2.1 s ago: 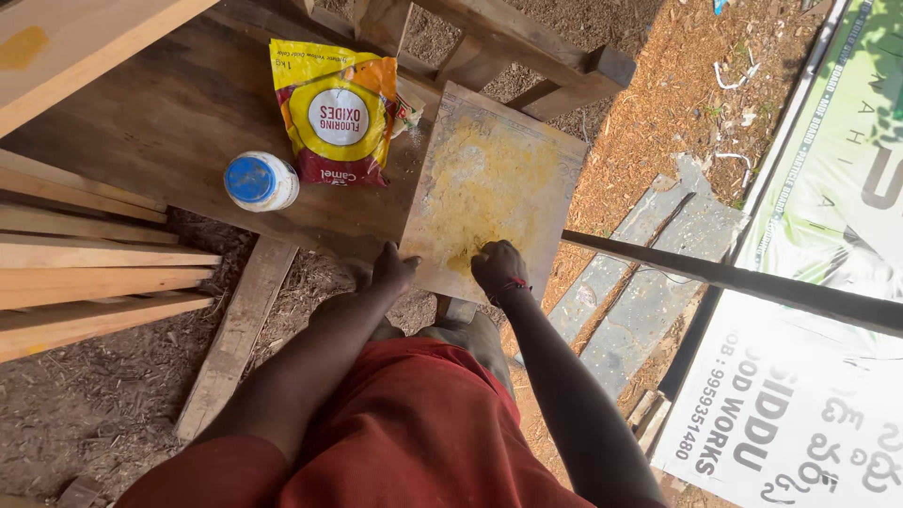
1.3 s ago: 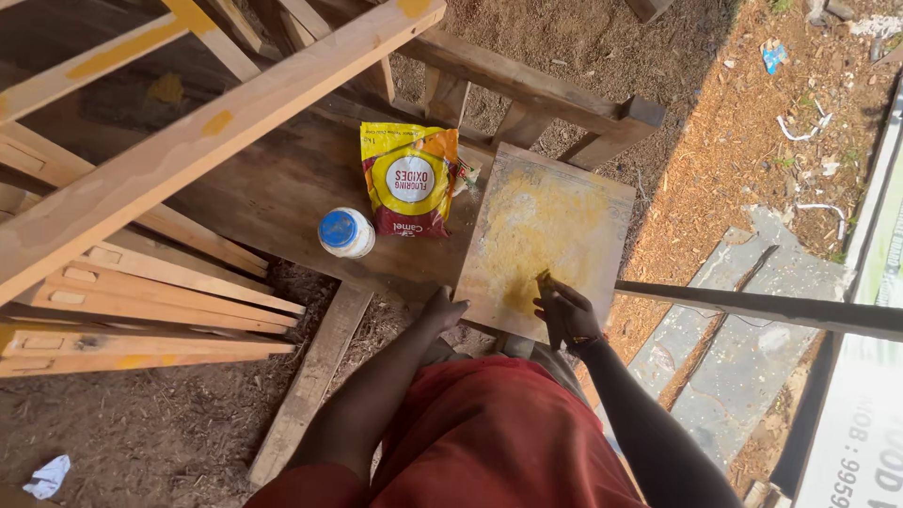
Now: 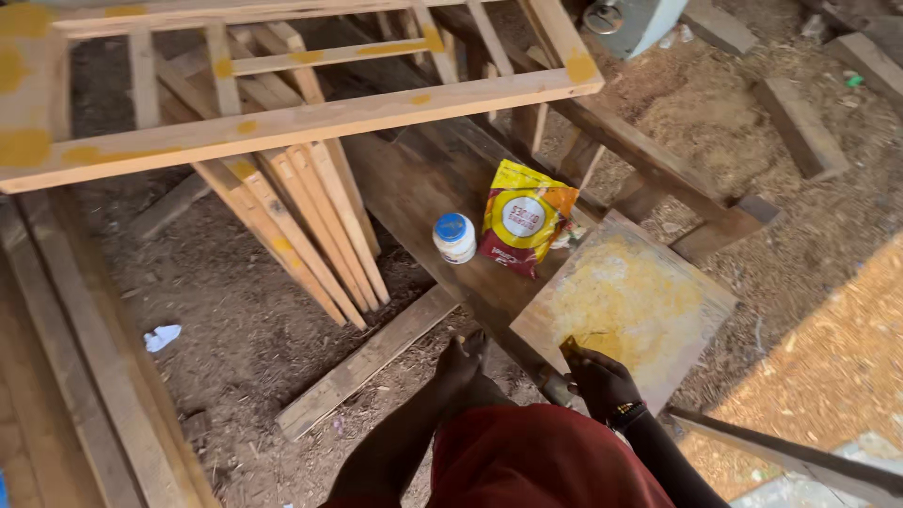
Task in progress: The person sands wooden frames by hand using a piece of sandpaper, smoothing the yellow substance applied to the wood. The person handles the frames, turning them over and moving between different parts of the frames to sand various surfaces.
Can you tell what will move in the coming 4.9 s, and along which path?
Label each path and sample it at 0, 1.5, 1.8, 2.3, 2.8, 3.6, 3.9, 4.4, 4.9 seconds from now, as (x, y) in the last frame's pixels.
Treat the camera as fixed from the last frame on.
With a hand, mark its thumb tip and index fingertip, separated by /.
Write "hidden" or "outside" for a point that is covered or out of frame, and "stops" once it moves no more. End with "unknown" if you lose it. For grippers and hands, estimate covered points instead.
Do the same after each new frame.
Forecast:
metal putty scraper with yellow tip: (573, 357) (286, 173) (129, 136) (49, 171) (25, 156) (35, 159) (47, 171) (35, 170) (20, 144)
wooden frame with yellow putty patches: (332, 56) (332, 56) (335, 62) (310, 57) (286, 77) (267, 76) (259, 74) (245, 83) (229, 80)
left hand: (478, 356)/(456, 335) outside (48, 186)/(61, 173) (50, 185)/(60, 170) (42, 186)/(47, 169) (55, 183)/(64, 165) (60, 183)/(69, 166) (60, 187)/(73, 168) (69, 189)/(80, 167)
right hand: (587, 359)/(572, 350) (291, 155)/(275, 147) (117, 122)/(118, 125) (77, 179)/(41, 170) (31, 166)/(15, 153) (34, 158)/(36, 161) (50, 168)/(49, 174) (63, 182)/(26, 169) (23, 156)/(15, 146)

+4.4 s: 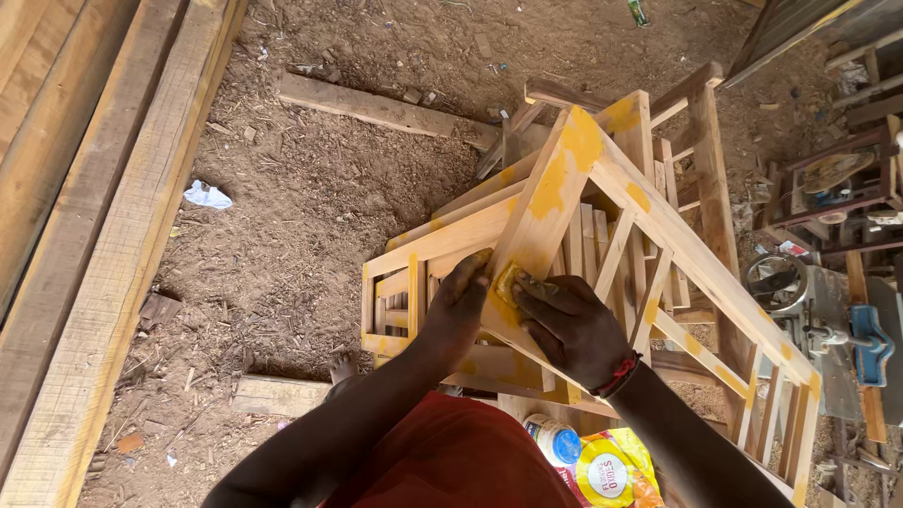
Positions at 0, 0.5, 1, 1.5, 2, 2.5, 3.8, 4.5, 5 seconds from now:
metal putty scraper with yellow tip: (516, 289) (543, 276) (514, 311) (517, 290) (582, 326) (667, 372) (652, 366) (580, 290) (588, 301)
wooden frame with yellow putty patches: (694, 347) (696, 343) (689, 334) (678, 320) (689, 348) (702, 314) (705, 322) (669, 323) (669, 325)
left hand: (484, 280)/(497, 260) (482, 279)/(498, 258) (471, 262)/(500, 259) (479, 272)/(495, 256) (477, 327)/(480, 280) (506, 364)/(518, 325) (524, 373)/(551, 327) (535, 355)/(528, 319) (537, 352)/(523, 328)
right hand: (528, 324)/(518, 291) (539, 292)/(528, 260) (528, 331)/(507, 307) (526, 304)/(516, 294) (607, 327)/(574, 302) (702, 370)/(678, 344) (669, 370)/(662, 342) (592, 311)/(582, 287) (603, 323)/(593, 303)

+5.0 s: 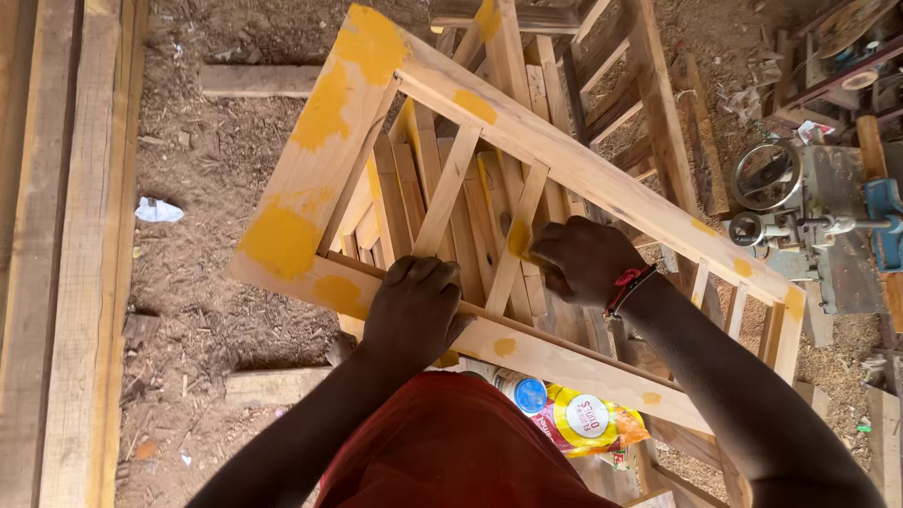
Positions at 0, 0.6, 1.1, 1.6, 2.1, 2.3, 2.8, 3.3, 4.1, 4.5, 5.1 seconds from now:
metal putty scraper with yellow tip: (531, 248) (522, 265) (526, 232) (538, 232) (548, 226) (558, 228) (574, 272) (577, 254) (487, 213) (466, 193) (441, 219)
wooden frame with yellow putty patches: (607, 264) (594, 264) (589, 253) (603, 262) (607, 246) (612, 258) (628, 258) (612, 239) (635, 284) (670, 292) (636, 295)
left hand: (469, 321)/(450, 297) (469, 318)/(455, 293) (473, 321)/(461, 294) (488, 321)/(475, 299) (490, 340)/(472, 293) (481, 335)/(479, 286) (479, 337)/(499, 299) (435, 350)/(438, 293) (335, 181)/(310, 133) (415, 245)/(396, 196) (441, 315)/(408, 242)
right hand: (550, 270)/(537, 249) (535, 272)/(530, 263) (541, 254)/(525, 230) (549, 248)/(543, 240) (563, 244)/(544, 218) (566, 242)/(553, 210) (582, 274)/(580, 249) (591, 248)/(583, 225) (497, 227)/(487, 195) (465, 207)/(445, 170) (467, 244)/(429, 218)

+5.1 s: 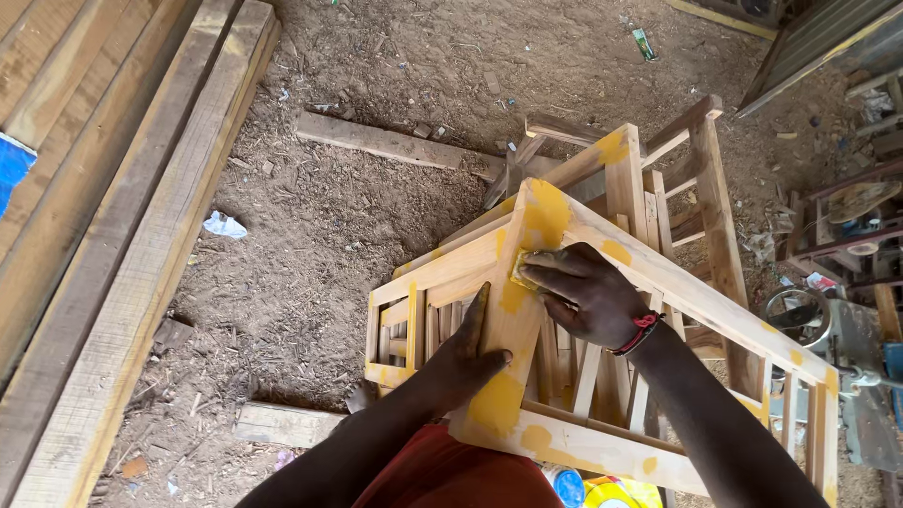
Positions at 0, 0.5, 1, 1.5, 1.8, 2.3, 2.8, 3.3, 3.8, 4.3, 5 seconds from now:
metal putty scraper with yellow tip: (531, 272) (521, 276) (552, 264) (528, 341) (544, 357) (498, 374) (520, 342) (535, 339) (531, 407) (635, 327) (623, 276)
wooden frame with yellow putty patches: (691, 374) (682, 368) (677, 375) (682, 354) (695, 375) (686, 382) (691, 379) (662, 382) (696, 361) (719, 384) (755, 437)
left hand: (508, 356)/(486, 287) (505, 353)/(484, 284) (502, 356)/(486, 284) (486, 330)/(500, 302) (482, 353)/(503, 339) (469, 341)/(511, 347) (475, 350)/(508, 355) (482, 352)/(514, 355) (472, 345)/(521, 348) (476, 351)/(494, 337) (496, 345)/(500, 326)
right hand: (546, 298)/(524, 269) (545, 305)/(521, 278) (544, 279)/(538, 250) (529, 355)/(527, 338) (562, 392)/(535, 345) (521, 410)/(496, 380) (543, 373)/(517, 341) (533, 347)/(523, 321) (540, 425)/(517, 402) (655, 342)/(648, 306) (652, 251)/(626, 242)

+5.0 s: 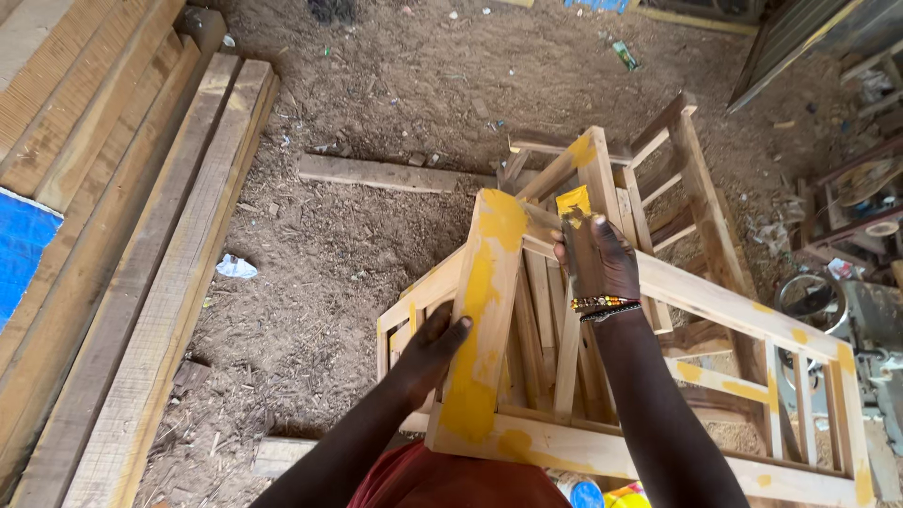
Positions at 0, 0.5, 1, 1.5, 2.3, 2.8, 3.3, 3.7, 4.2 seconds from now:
metal putty scraper with yellow tip: (580, 247) (591, 244) (599, 275) (607, 369) (560, 245) (553, 251) (469, 256) (480, 269) (469, 262)
wooden frame with yellow putty patches: (705, 378) (689, 369) (658, 320) (665, 306) (595, 206) (616, 261) (599, 236) (594, 228) (596, 246)
left hand: (467, 318)/(474, 304) (464, 328)/(475, 317) (480, 366)/(482, 341) (493, 361)/(501, 334) (449, 283)/(479, 258) (420, 311)/(436, 303) (432, 246)/(469, 239) (427, 261)/(454, 235) (420, 265)/(454, 247)
right hand: (600, 220)/(580, 216) (613, 218)/(586, 210) (627, 263)/(618, 258) (626, 359)/(625, 344) (572, 256)/(572, 245) (543, 265)/(551, 249) (458, 284)/(469, 253) (471, 289)/(479, 275) (461, 292)/(466, 263)

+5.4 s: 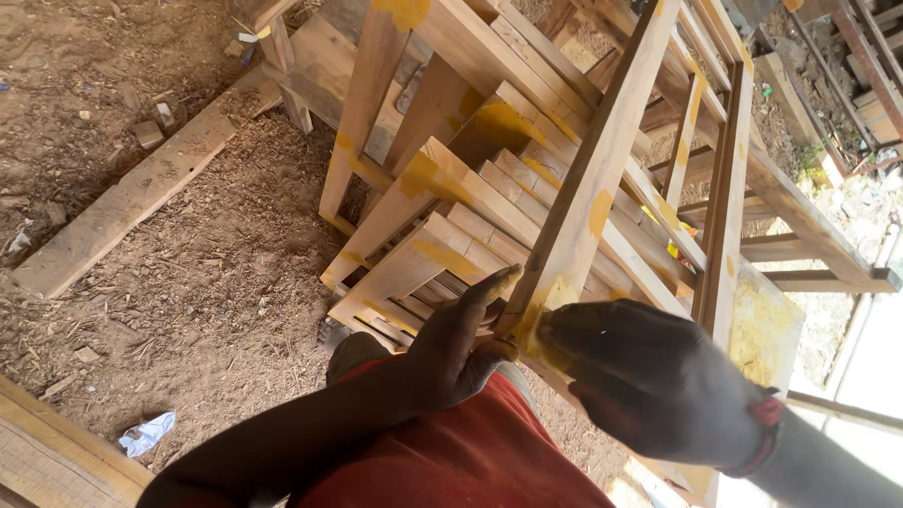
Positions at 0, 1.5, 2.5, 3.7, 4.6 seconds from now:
metal putty scraper with yellow tip: (542, 336) (543, 305) (571, 306) (574, 320) (620, 325)
wooden frame with yellow putty patches: (681, 148) (694, 152) (711, 162) (707, 154) (696, 154)
left hand: (516, 354)/(507, 270) (485, 323)/(498, 256) (485, 343)/(489, 281) (510, 355)/(502, 258) (493, 356)/(547, 295)
right hand: (577, 374)/(553, 340) (563, 339)/(550, 310) (600, 357)/(582, 309) (582, 361)/(566, 322) (639, 354)/(622, 309)

